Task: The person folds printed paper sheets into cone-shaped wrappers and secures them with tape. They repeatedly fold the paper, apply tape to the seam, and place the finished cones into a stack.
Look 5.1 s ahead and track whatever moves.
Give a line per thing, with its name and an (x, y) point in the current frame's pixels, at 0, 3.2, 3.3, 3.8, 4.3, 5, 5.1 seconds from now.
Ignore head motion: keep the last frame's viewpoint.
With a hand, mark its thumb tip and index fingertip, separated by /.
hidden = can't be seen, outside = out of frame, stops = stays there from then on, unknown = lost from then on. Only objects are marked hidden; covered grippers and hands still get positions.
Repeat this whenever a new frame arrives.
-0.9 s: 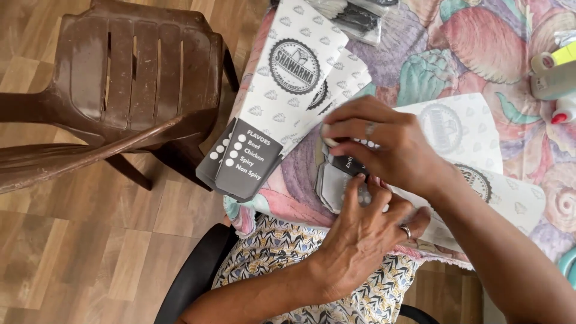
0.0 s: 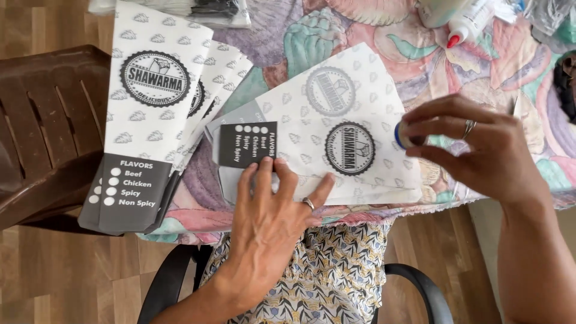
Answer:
folded shawarma paper cone: (324, 155) (152, 103) (152, 104) (135, 121) (158, 118) (133, 119) (120, 119)
stack of folded paper cones: (151, 112) (151, 112) (151, 112) (160, 126) (178, 124) (150, 126) (140, 131)
left hand: (313, 223)/(327, 172) (122, 147)/(126, 137) (134, 151)/(130, 135) (121, 171)/(122, 142) (147, 177)/(141, 159) (212, 197)/(106, 139) (189, 205)/(109, 144)
right hand: (406, 156)/(406, 134) (354, 79)/(348, 67) (294, 68)/(284, 63) (96, 84)/(93, 79) (120, 87)/(112, 89) (169, 172)/(127, 148) (163, 162)/(135, 149)

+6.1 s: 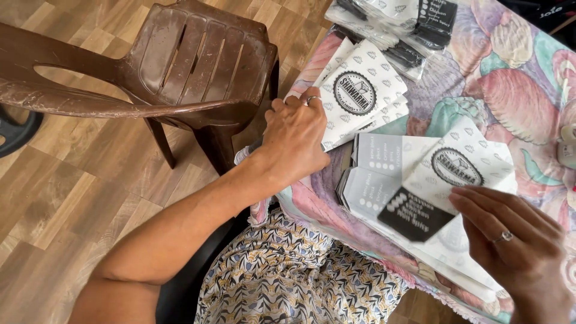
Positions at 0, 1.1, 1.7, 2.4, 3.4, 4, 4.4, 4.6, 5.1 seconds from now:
folded shawarma paper cone: (445, 180) (350, 124) hidden hidden hidden hidden hidden hidden hidden
stack of folded paper cones: (342, 108) (334, 97) (334, 113) (335, 120) (334, 121) (335, 122) (334, 119) (334, 123) (333, 124)
left hand: (305, 150)/(308, 108) (323, 146)/(302, 110) (319, 159)/(305, 100) (319, 166)/(294, 117) (317, 168)/(290, 105) (319, 164)/(292, 108) (319, 165)/(295, 109) (319, 168)/(295, 108) (322, 173)/(293, 111)
right hand: (460, 203)/(451, 199) (330, 154)/(322, 145) (378, 117)/(377, 101) (312, 88)/(332, 88) (383, 126)/(323, 75) (384, 126)/(332, 79) (353, 84)/(338, 75) (347, 87)/(340, 79) (341, 91)/(331, 77)

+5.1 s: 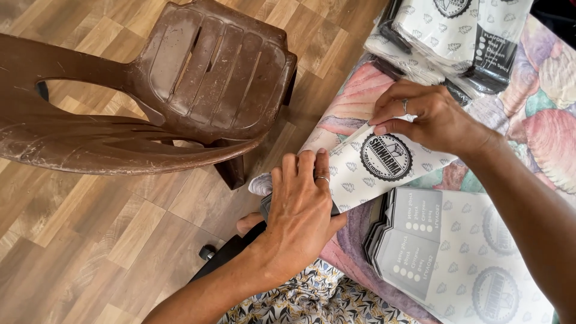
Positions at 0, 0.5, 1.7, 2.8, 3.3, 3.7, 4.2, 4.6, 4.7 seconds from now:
left hand: (348, 220)/(321, 152) (348, 219)/(322, 153) (350, 219)/(323, 153) (347, 219)/(322, 158) (345, 218)/(322, 158) (351, 219)/(346, 148) (355, 209)/(343, 148) (344, 206)/(345, 156) (346, 204)/(360, 168)
right hand: (377, 134)/(368, 119) (377, 132)/(368, 120) (374, 135)/(373, 121) (421, 185)/(378, 110) (414, 178)/(373, 112) (423, 185)/(382, 101) (391, 165)/(374, 119) (387, 170)/(374, 119) (385, 167)/(373, 115)

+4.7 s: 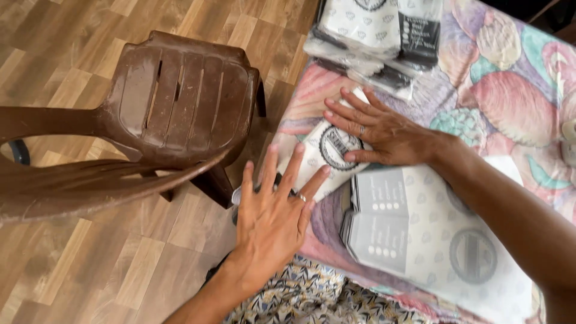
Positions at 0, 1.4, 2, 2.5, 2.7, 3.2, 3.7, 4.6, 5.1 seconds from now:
stack of flat printed sheets: (441, 223) (446, 224) (455, 233) (454, 232) (476, 246) (458, 233) (455, 231) (456, 231) (464, 235)
left hand: (313, 200)/(320, 164) (386, 237)/(382, 203) (398, 241)/(396, 207) (382, 231)/(363, 195) (387, 247)/(384, 210) (371, 273)/(385, 211) (381, 235)/(357, 206) (386, 243)/(355, 203) (386, 242)/(356, 201)
right hand: (347, 158)/(324, 112) (536, 290)/(533, 286) (539, 318)/(538, 317) (517, 289)/(531, 267) (524, 298)/(552, 270) outside/(541, 290) (531, 288)/(537, 262) (515, 263)/(534, 278) (531, 254)/(516, 247)

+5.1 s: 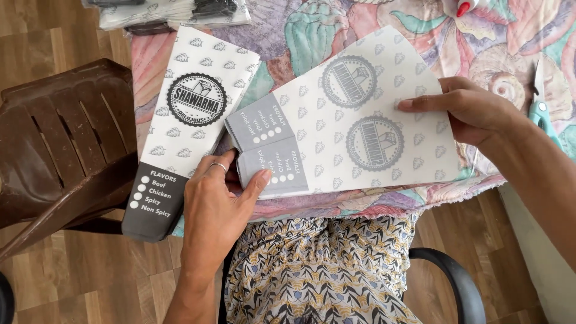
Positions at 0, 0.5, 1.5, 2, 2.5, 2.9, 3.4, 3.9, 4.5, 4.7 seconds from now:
stack of flat printed sheets: (342, 124) (377, 144) (403, 108) (401, 118) (403, 114) (369, 117) (361, 122) (358, 117) stops
left hand: (267, 172)/(232, 149) (277, 170)/(233, 123) (322, 164)/(270, 117) (324, 172)/(275, 115) (325, 158)/(283, 119) (307, 130)/(270, 145) (323, 192)/(315, 181) (323, 176)/(310, 187) (328, 175)/(313, 184) (331, 177)/(312, 184)
right hand: (404, 108)/(398, 108) (449, 151)/(448, 111) (478, 140)/(527, 57) (498, 149)/(532, 60) (481, 132)/(521, 90) (433, 99)/(443, 100) (417, 106)/(439, 108) (385, 186)/(390, 166) (379, 178)/(377, 170) (383, 176)/(378, 170)

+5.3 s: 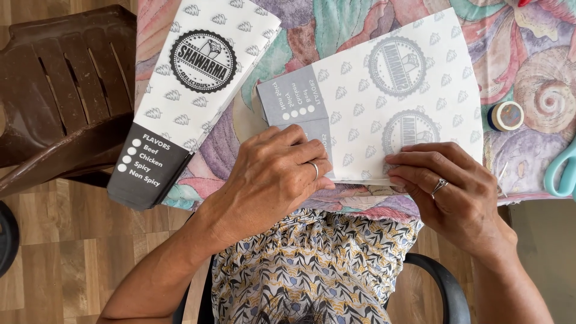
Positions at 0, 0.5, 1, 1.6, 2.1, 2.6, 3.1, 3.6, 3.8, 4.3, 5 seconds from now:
left hand: (334, 181)/(318, 173) (331, 166)/(313, 178) (331, 149)/(316, 170) (324, 153)/(307, 180) (297, 177)/(279, 168) (292, 160)/(276, 161) (292, 152)/(272, 157) (327, 172)/(318, 165) (309, 187)/(325, 162) (331, 194)/(362, 171) (318, 176)/(408, 167)
right hand: (397, 177)/(391, 172) (399, 173)/(397, 170) (384, 182)/(389, 173) (359, 174)/(359, 173) (360, 179)/(351, 173) (356, 167)/(357, 165) (356, 162)/(363, 161) (355, 162)/(368, 163) (383, 172)/(389, 167) (408, 170)/(413, 168) (445, 177)/(445, 170)

